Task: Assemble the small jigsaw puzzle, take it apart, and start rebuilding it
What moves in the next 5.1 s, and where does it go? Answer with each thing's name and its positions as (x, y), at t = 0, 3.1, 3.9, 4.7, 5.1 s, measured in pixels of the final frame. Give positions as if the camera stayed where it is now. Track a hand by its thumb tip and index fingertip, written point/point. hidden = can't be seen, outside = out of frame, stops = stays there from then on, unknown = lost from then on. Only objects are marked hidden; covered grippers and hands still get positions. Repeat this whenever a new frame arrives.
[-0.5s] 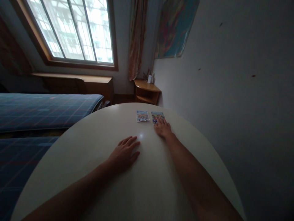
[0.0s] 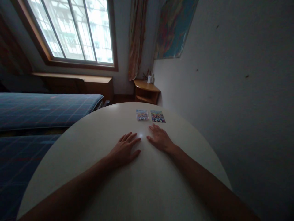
small colorful jigsaw puzzle: (158, 116) (162, 126) (148, 142) (144, 138) (142, 137)
left hand: (138, 152)/(141, 140) (163, 142)/(161, 134) (145, 155)/(144, 138) (139, 136)/(139, 134) (139, 133)/(137, 132)
right hand: (148, 137)/(150, 127) (203, 142)/(204, 145) (153, 130)/(154, 129) (148, 129)/(146, 126) (146, 132)/(144, 125)

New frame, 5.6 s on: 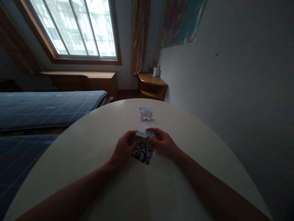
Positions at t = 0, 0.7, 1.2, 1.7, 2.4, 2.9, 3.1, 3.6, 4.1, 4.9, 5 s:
small colorful jigsaw puzzle: (144, 146) (143, 149) (143, 152) (143, 154) (143, 154) (143, 154) (142, 155) (143, 151) (144, 151) (146, 152) (146, 153)
left hand: (141, 139)/(139, 135) (142, 138)/(141, 139) (142, 138)/(143, 138) (139, 137)/(143, 136) (143, 141)/(142, 142) (140, 137)/(142, 141) (138, 139)/(141, 137) (137, 147)/(139, 136) (138, 149)/(143, 138) (144, 153)/(144, 136) (144, 157)/(147, 138)
right hand: (148, 139)/(147, 131) (148, 139)/(147, 131) (150, 138)/(148, 129) (150, 144)/(145, 131) (146, 139)/(145, 138) (151, 135)/(146, 133) (141, 152)/(143, 133) (140, 165)/(139, 138) (143, 153)/(139, 137) (145, 142)/(144, 140) (147, 138)/(146, 136)

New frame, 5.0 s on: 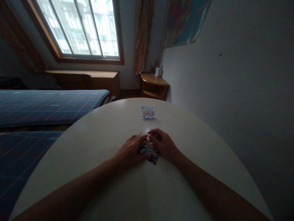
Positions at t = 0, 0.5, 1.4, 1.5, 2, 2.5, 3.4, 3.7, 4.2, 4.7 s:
small colorful jigsaw puzzle: (148, 150) (145, 144) (143, 148) (142, 147) (148, 147) (150, 148) (150, 147) (149, 147) (140, 148) (141, 147)
left hand: (145, 154)/(149, 137) (143, 141)/(144, 139) (137, 132)/(139, 132) (132, 129)/(138, 127) (140, 143)/(142, 128) (142, 145)/(146, 139) (140, 142)/(144, 137) (138, 135)/(137, 134) (133, 141)/(134, 138) (129, 153)/(130, 153)
right hand: (149, 136)/(148, 134) (143, 148)/(144, 143) (140, 156)/(139, 140) (141, 153)/(138, 140) (148, 139)/(143, 137) (152, 132)/(149, 133) (152, 134)/(147, 133) (147, 148)/(147, 133) (134, 169)/(134, 145) (143, 143)/(141, 141)

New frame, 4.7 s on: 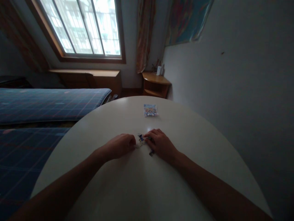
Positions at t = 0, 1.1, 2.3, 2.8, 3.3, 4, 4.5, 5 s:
small colorful jigsaw puzzle: (144, 142) (149, 147) (151, 149) (149, 146) (151, 143) stops
left hand: (133, 147)/(133, 148) (145, 139)/(144, 142) (147, 141)/(145, 141) (142, 148)/(144, 137) (145, 143)/(147, 134) (142, 137)/(145, 137) (142, 138)/(145, 137) (146, 145)/(150, 140)
right hand: (146, 139)/(144, 137) (147, 141)/(148, 142) (150, 145)/(150, 146) (150, 158)/(144, 138) (149, 140)/(147, 135) (155, 132)/(148, 134) (155, 134)/(150, 128) (155, 145)/(153, 140)

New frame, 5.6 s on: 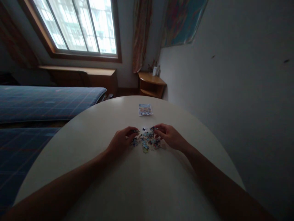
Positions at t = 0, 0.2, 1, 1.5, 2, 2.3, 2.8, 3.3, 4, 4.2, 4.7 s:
left hand: (137, 134)/(138, 131) (137, 133)/(137, 131) (139, 139)/(142, 137) (137, 135)/(141, 133) (139, 141)/(143, 139) (136, 136)/(141, 136) (142, 146)/(145, 141) (137, 134)/(138, 134) (134, 148)/(134, 138) (142, 142)/(139, 139) (139, 142)/(139, 143)
right hand: (154, 131)/(152, 130) (155, 132)/(153, 131) (154, 134)/(152, 135) (154, 132)/(152, 134) (148, 144)/(144, 137) (155, 147)/(157, 141) (153, 141)/(151, 140) (155, 140)/(150, 141) (148, 136)/(151, 136) (145, 138)/(145, 136) (145, 138)/(145, 137)

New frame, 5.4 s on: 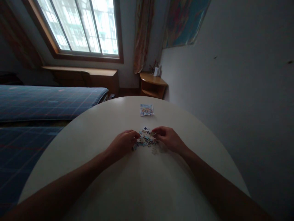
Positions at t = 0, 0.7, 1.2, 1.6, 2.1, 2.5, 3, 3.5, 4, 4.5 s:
small colorful jigsaw puzzle: (146, 140) (148, 142) (146, 144) (143, 142) (144, 139) (144, 141) (148, 142) (137, 134) (123, 141) (115, 127)
left hand: (135, 139)/(139, 139) (138, 141)/(141, 134) (140, 143)/(143, 139) (136, 135)/(138, 134) (140, 141)/(140, 131) (144, 145)/(141, 128) (158, 160)/(154, 133) (152, 134)/(148, 126) (128, 125)/(131, 122) (131, 131)/(132, 123)
right hand: (153, 136)/(151, 132) (159, 152)/(154, 142) (153, 139)/(148, 136) (143, 154)/(142, 137) (150, 135)/(148, 133) (148, 139)/(148, 127) (164, 122)/(158, 119) (153, 130)/(146, 128) (149, 139)/(143, 132) (149, 139)/(144, 136)

